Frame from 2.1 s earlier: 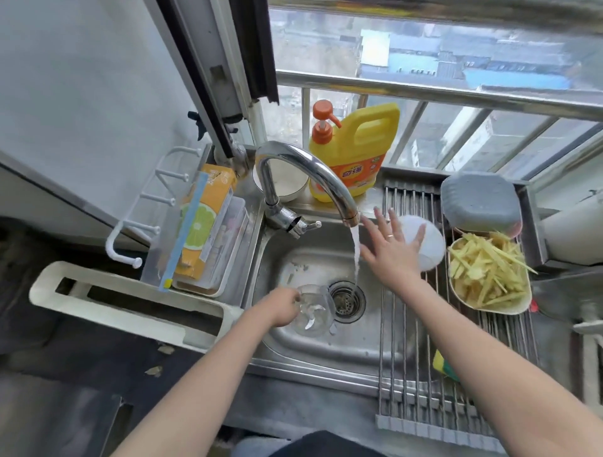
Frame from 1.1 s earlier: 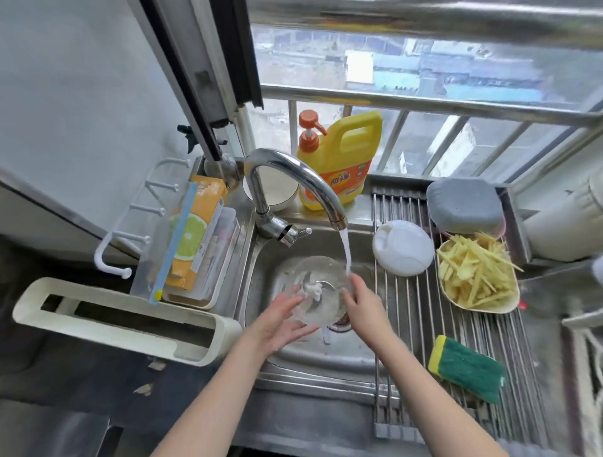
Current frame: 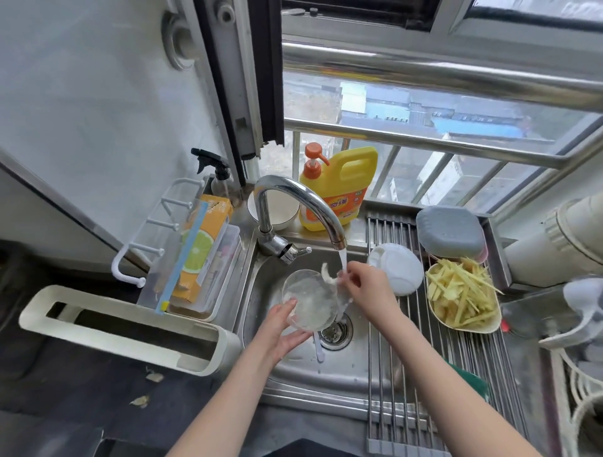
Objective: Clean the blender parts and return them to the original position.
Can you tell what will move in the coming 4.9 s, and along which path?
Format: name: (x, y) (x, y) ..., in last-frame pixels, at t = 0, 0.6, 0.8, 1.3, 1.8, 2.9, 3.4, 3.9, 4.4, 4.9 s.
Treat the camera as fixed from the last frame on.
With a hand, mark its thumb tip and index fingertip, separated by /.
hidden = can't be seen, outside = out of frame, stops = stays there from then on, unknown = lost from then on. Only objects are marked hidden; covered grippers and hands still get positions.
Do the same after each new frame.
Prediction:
clear plastic blender bowl: (311, 301) (315, 296) (316, 296) (315, 296) (319, 296) (337, 288) (315, 292) (331, 286) (326, 295) (333, 279)
white blender blade assembly: (332, 277) (347, 276) (349, 277) (337, 268) (340, 281) (405, 318) stops
left hand: (301, 300)/(298, 304) (307, 300)/(305, 301) (308, 299)/(305, 301) (306, 300)/(305, 299) (311, 300)/(306, 296) (320, 289)/(323, 295) (313, 294)/(321, 300) (314, 282)/(306, 270) (303, 264)/(304, 278) (328, 271)/(336, 290)
right hand: (342, 278)/(346, 286) (351, 286)/(351, 274) (356, 287)/(358, 273) (343, 271)/(346, 268) (350, 287)/(345, 281) (426, 321)/(423, 302) (347, 294)/(345, 295) (348, 301)/(358, 267) (347, 293)/(344, 280) (316, 297)/(320, 296)

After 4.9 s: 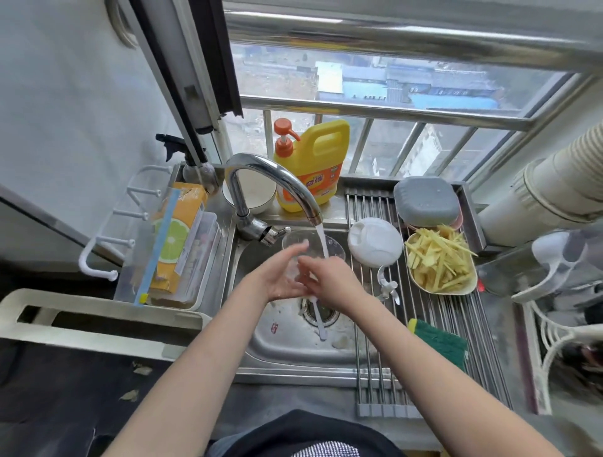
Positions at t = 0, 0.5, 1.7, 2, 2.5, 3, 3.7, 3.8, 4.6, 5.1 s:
clear plastic blender bowl: (314, 256) (315, 255) (332, 279) (319, 295) (308, 278) (301, 266) (307, 255) (302, 259) (325, 308) (377, 327)
left hand: (308, 249)/(318, 266) (297, 247)/(297, 246) (328, 216)/(323, 239) (314, 255)/(313, 270) (284, 293)/(289, 285) (285, 282)/(290, 272) (294, 261)/(314, 274) (281, 255)/(313, 258) (303, 279)/(306, 290) (295, 304)/(299, 310)
right hand: (299, 276)/(302, 274) (289, 277)/(286, 276) (346, 286)/(346, 280) (336, 290)/(330, 302) (320, 293)/(320, 276) (317, 292)/(315, 266) (335, 265)/(331, 242) (334, 277)/(327, 245) (307, 331)/(338, 271) (358, 336)/(364, 290)

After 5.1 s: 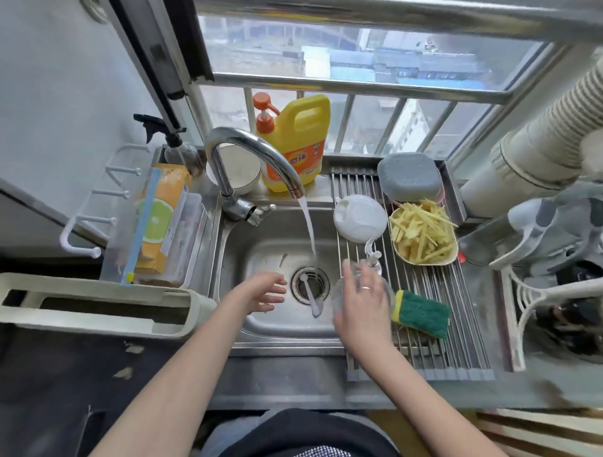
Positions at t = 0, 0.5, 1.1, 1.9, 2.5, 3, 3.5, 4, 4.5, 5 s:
clear plastic blender bowl: (362, 297) (361, 301) (361, 301) (361, 301) (361, 301) (350, 289) (310, 259) (281, 291) (257, 293) (262, 286)
white blender blade assembly: (373, 256) (373, 256) (373, 256) (373, 256) (373, 256) (373, 256) (373, 256) (366, 255) (359, 254) (352, 253)
small white plastic spoon: (310, 295) (303, 283) (297, 247) (293, 240) (398, 254) (402, 278) (397, 274) stops
left hand: (283, 280)/(287, 286) (257, 289)/(260, 288) (298, 268)/(302, 275) (306, 238)/(313, 251) (352, 263)/(329, 267) (355, 283)/(338, 282) (287, 265)/(313, 234) (298, 271)/(273, 266) (256, 320)/(264, 263) (285, 304)/(265, 254)
right hand: (344, 306)/(349, 262) (307, 302)/(301, 287) (300, 235)/(307, 231) (289, 218)/(297, 225) (418, 243)/(424, 242) (417, 274)/(422, 272) (325, 238)/(323, 250) (317, 236)/(319, 231) (259, 201)/(257, 199) (360, 250)/(362, 245)

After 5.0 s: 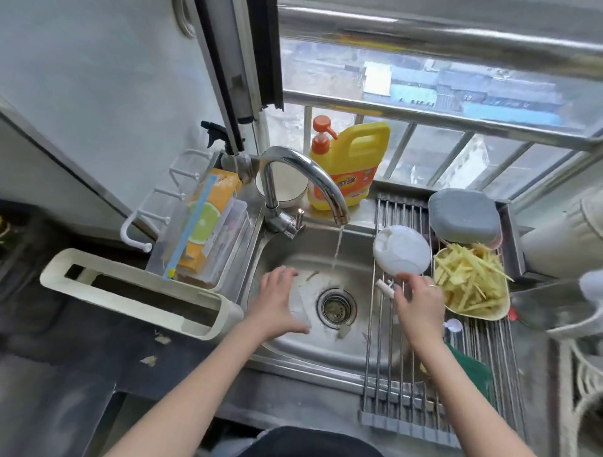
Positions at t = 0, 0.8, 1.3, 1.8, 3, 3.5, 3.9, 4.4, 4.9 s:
white round blender lid: (402, 252) (402, 252) (402, 252) (402, 252) (361, 258) (299, 276) (284, 269) (272, 296) (291, 261)
clear plastic blender bowl: (290, 305) (325, 298) (329, 302) (324, 289) (295, 285) (284, 297) (267, 305) (252, 319) (283, 298)
white blender blade assembly: (388, 289) (327, 297) (320, 297) (317, 286) (295, 289) hidden hidden hidden hidden
left hand: (309, 327)/(297, 272) (341, 336)/(306, 284) (344, 341)/(308, 290) (342, 326)/(306, 276) (312, 319)/(275, 272) (310, 326)/(273, 273) (299, 316)/(292, 265) (251, 270)/(305, 266) (273, 258)/(309, 264)
right hand: (396, 286)/(399, 281) (337, 301)/(337, 293) (332, 303)/(329, 297) (331, 291)/(329, 285) (344, 287)/(342, 234) (288, 319)/(285, 242) (273, 300)/(271, 232) (273, 334)/(242, 263) (266, 262)/(299, 227)

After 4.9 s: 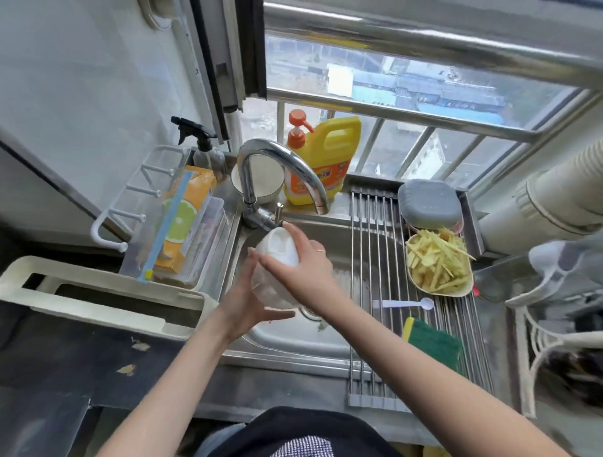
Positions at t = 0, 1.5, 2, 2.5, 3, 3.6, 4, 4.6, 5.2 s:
white round blender lid: (278, 251) (276, 280) outside outside hidden outside outside stops
clear plastic blender bowl: (276, 283) (275, 296) hidden hidden hidden hidden hidden hidden hidden
small white plastic spoon: (404, 303) (329, 249) outside hidden hidden hidden hidden hidden hidden
left hand: (259, 249)/(293, 254) (279, 289)/(247, 258) outside outside unknown
right hand: (253, 253)/(282, 218) (316, 262)/(318, 266) outside/(9, 414) outside outside outside unknown

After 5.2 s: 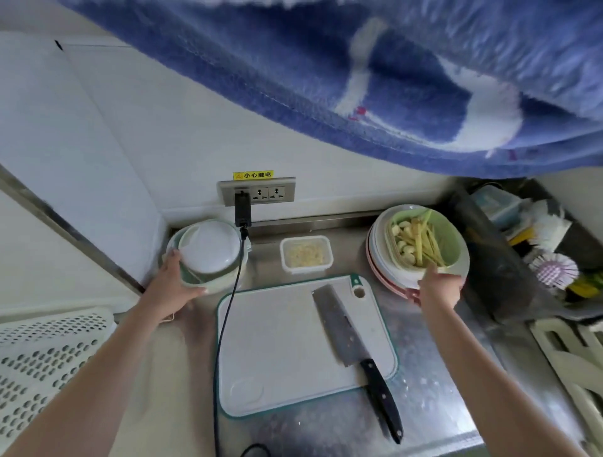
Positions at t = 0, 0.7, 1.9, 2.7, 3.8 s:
green bowl of ginger and garlic: (423, 240) (432, 243) (442, 268) (174, 386) (4, 399)
left hand: (205, 291)/(178, 253) (329, 274)/(330, 267) (428, 240)/(424, 255) (119, 422)/(123, 424) outside
right hand: (431, 264)/(436, 275) (455, 274)/(451, 276) (482, 295)/(478, 311) (212, 359)/(232, 374) (39, 343)/(38, 355)

